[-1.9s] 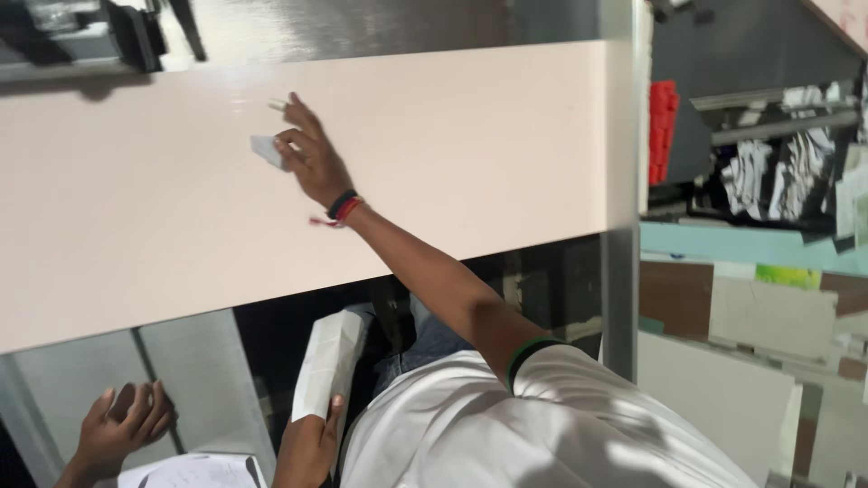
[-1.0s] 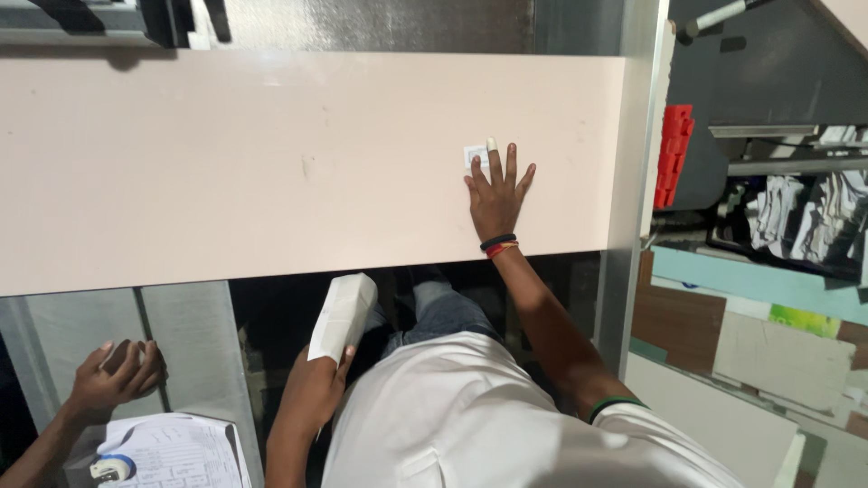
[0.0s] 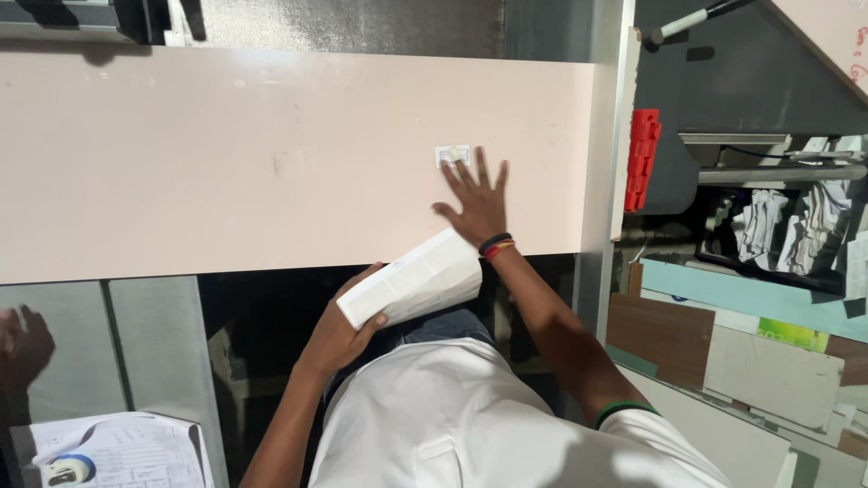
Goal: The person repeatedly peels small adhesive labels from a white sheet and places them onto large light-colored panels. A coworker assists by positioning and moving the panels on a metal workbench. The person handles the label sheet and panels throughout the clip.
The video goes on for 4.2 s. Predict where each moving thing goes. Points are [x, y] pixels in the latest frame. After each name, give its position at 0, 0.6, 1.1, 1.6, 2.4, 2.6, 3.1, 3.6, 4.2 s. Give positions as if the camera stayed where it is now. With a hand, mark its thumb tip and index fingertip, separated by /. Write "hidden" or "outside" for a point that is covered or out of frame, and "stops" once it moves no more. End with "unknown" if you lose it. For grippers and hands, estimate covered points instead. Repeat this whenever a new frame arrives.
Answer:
white label sheet: [412, 279] [412, 240] [422, 227] [423, 215] outside [477, 72] [501, 323] outside outside
small adhesive label: [453, 156] [451, 157] [465, 145] [467, 111] outside outside outside hidden hidden
large pale pink panel: [296, 163] [299, 160] [255, 150] [316, 119] outside outside outside hidden hidden
left hand: [390, 312]/[379, 268] [386, 244]/[385, 206] [395, 225]/[384, 184] [394, 199]/[386, 159] outside [423, 71]/[417, 67] [466, 335]/[458, 309] outside outside
right hand: [428, 202]/[443, 154] [462, 218]/[475, 179] [477, 214]/[488, 184] [481, 190]/[492, 160] outside [502, 114]/[507, 127] [564, 301]/[551, 283] outside/[512, 476] [704, 431]/[690, 416]

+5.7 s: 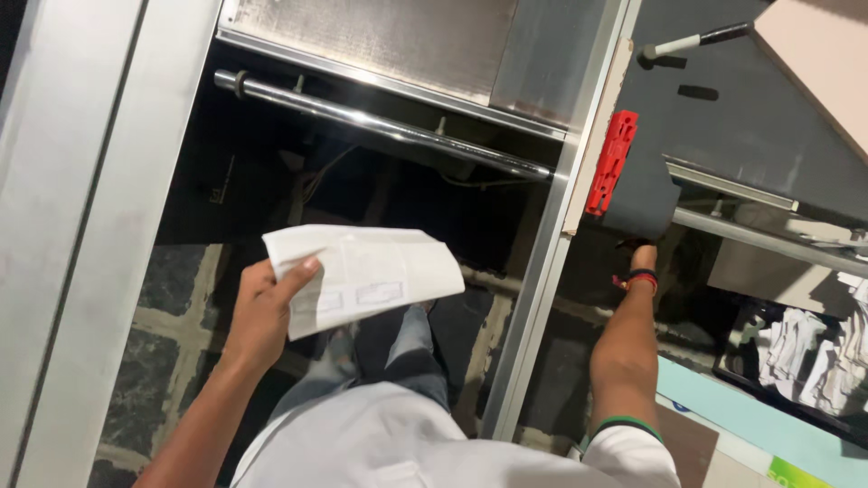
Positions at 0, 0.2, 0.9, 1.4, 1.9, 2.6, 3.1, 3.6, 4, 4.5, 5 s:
white label sheet: [362, 275] [352, 296] [283, 446] [355, 478] [465, 394] [463, 364] [489, 252] [451, 244] [426, 279] [394, 266] [379, 233]
aluminium saw fence with red block: [580, 159] [580, 159] [580, 159] [589, 157] [558, 142] [546, 116] [538, 149] [549, 196] [561, 212] [519, 197] [493, 189]
left hand: [313, 264]/[328, 260] [297, 287]/[308, 285] [245, 452]/[262, 431] [334, 485]/[355, 456] [497, 420]/[469, 387] [497, 362]/[478, 358] [531, 255]/[494, 255] [532, 271]/[462, 255] [522, 311]/[447, 301] [482, 305]/[404, 291] [432, 260]/[376, 265]
right hand: [648, 211]/[623, 233] [642, 212]/[616, 236] [505, 453]/[500, 435] [500, 462]/[493, 456] outside [639, 394]/[631, 382] [639, 191]/[639, 170] [623, 192]/[617, 171] [618, 220]/[619, 197] [572, 201]/[575, 181] [546, 193]/[548, 173]

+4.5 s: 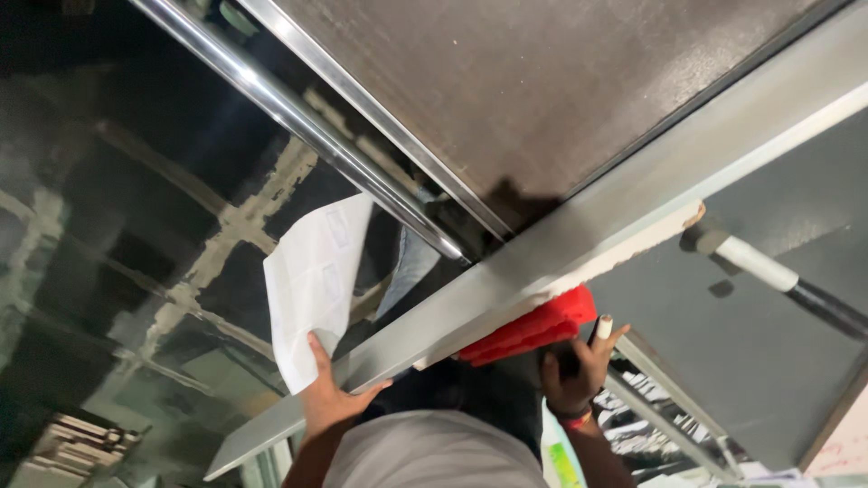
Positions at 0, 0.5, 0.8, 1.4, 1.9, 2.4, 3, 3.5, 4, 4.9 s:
white label sheet: [315, 282] [299, 266] [298, 263] [238, 228] [250, 226] [259, 234] [242, 236] [255, 230] [250, 232] [246, 230]
aluminium saw fence with red block: [505, 287] [493, 318] [500, 299] [399, 214] [386, 203] [391, 218] [390, 202] [395, 216] stops
left hand: [389, 384]/[309, 334] [347, 353]/[280, 301] [340, 341]/[284, 299] [277, 305]/[225, 257] [267, 301]/[235, 251] [272, 302]/[247, 254] [262, 305]/[228, 255] [265, 296]/[235, 248] stops
right hand: [551, 353]/[571, 335] [529, 333]/[549, 315] [527, 335]/[547, 318] [482, 309]/[501, 293] [484, 308]/[495, 293] [481, 302]/[497, 281] [473, 289]/[496, 271] [473, 300]/[491, 280] [472, 298]/[492, 278] [467, 295]/[487, 277]

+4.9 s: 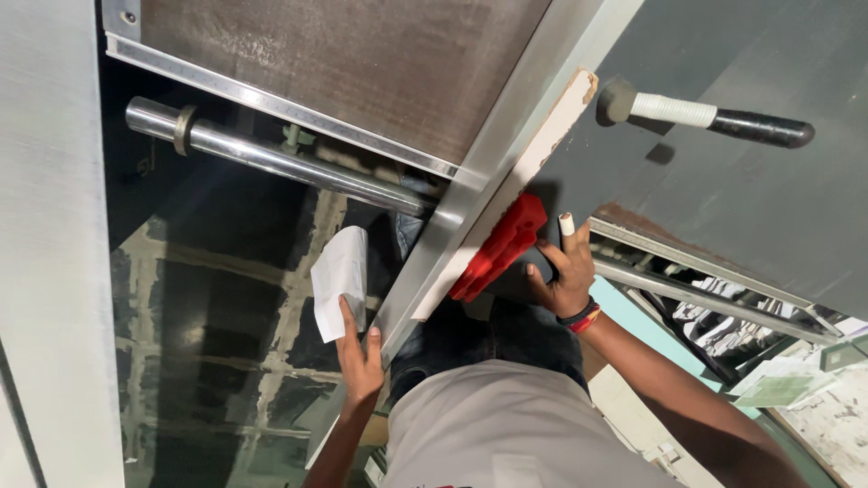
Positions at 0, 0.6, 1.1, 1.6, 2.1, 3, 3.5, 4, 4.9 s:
white label sheet: [339, 281] [344, 288] [357, 290] [352, 286] [354, 291] [378, 242] [391, 271] [386, 274] [388, 253]
left hand: [374, 327]/[341, 296] [376, 335]/[346, 305] [377, 336]/[355, 304] [377, 332]/[352, 301] [379, 337]/[354, 306] [393, 273]/[378, 242] [406, 289]/[419, 278] [404, 299]/[417, 307] [389, 283]/[387, 262]
right hand: [529, 262]/[540, 242] [535, 259]/[543, 236] [538, 256]/[544, 234] [537, 258]/[544, 238] [538, 254]/[544, 234] [516, 247]/[489, 239] [533, 193]/[508, 183] [530, 192]/[511, 184] [511, 201]/[498, 199]

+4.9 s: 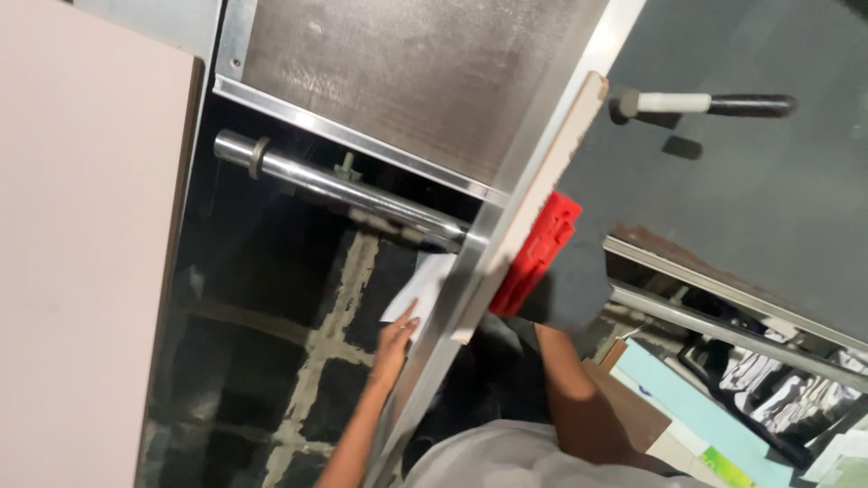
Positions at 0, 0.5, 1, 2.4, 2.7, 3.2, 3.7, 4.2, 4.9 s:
white label sheet: [420, 289] [317, 396] outside [545, 466] outside outside outside [662, 423] [741, 432]
narrow pale pink panel: [81, 258] [81, 258] [81, 258] [81, 258] [305, 326] [305, 339] [310, 315] [326, 256] [374, 135]
left hand: [422, 317]/[420, 300] [345, 434]/[323, 412] outside outside outside outside/[257, 484] [278, 463]/[279, 452] [308, 427]/[292, 415] [404, 252]/[405, 196]
right hand: [538, 236]/[525, 235] [535, 326]/[534, 320] [497, 345]/[484, 318] [556, 458]/[576, 454] outside outside outside [710, 452]/[724, 443] [783, 464]/[792, 463]

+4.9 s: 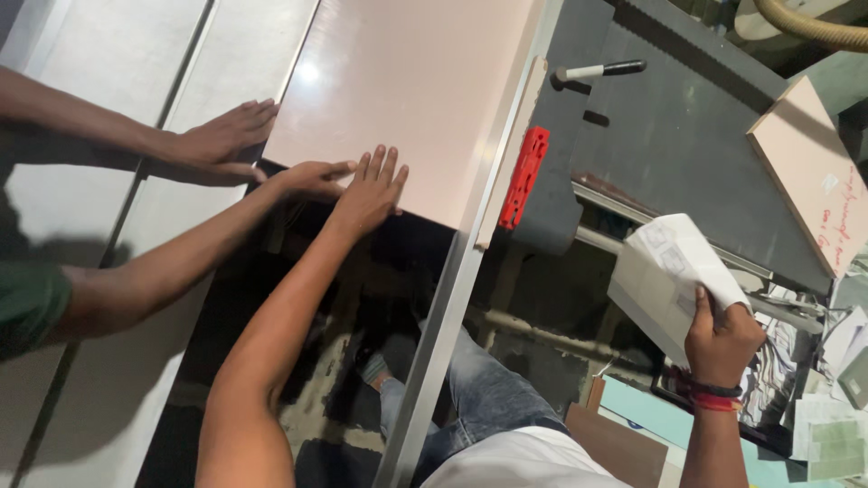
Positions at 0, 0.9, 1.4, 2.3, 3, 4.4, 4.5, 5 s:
white label sheet: [674, 285] [676, 145] [670, 165] [685, 157] [460, 426] [479, 243] [486, 241] [486, 230]
narrow pale pink panel: [404, 88] outside outside outside outside hidden hidden hidden
left hand: [411, 207]/[413, 156] outside outside [378, 316]/[362, 307] [403, 380]/[380, 368] [440, 290]/[413, 262] [447, 285]/[420, 257] [443, 268]/[432, 247]
right hand: [704, 291]/[710, 292] [632, 171]/[639, 166] [628, 192]/[641, 177] [664, 153]/[665, 155] [546, 331]/[507, 267] [532, 205]/[509, 186] [536, 205]/[514, 187] [537, 201]/[518, 180]

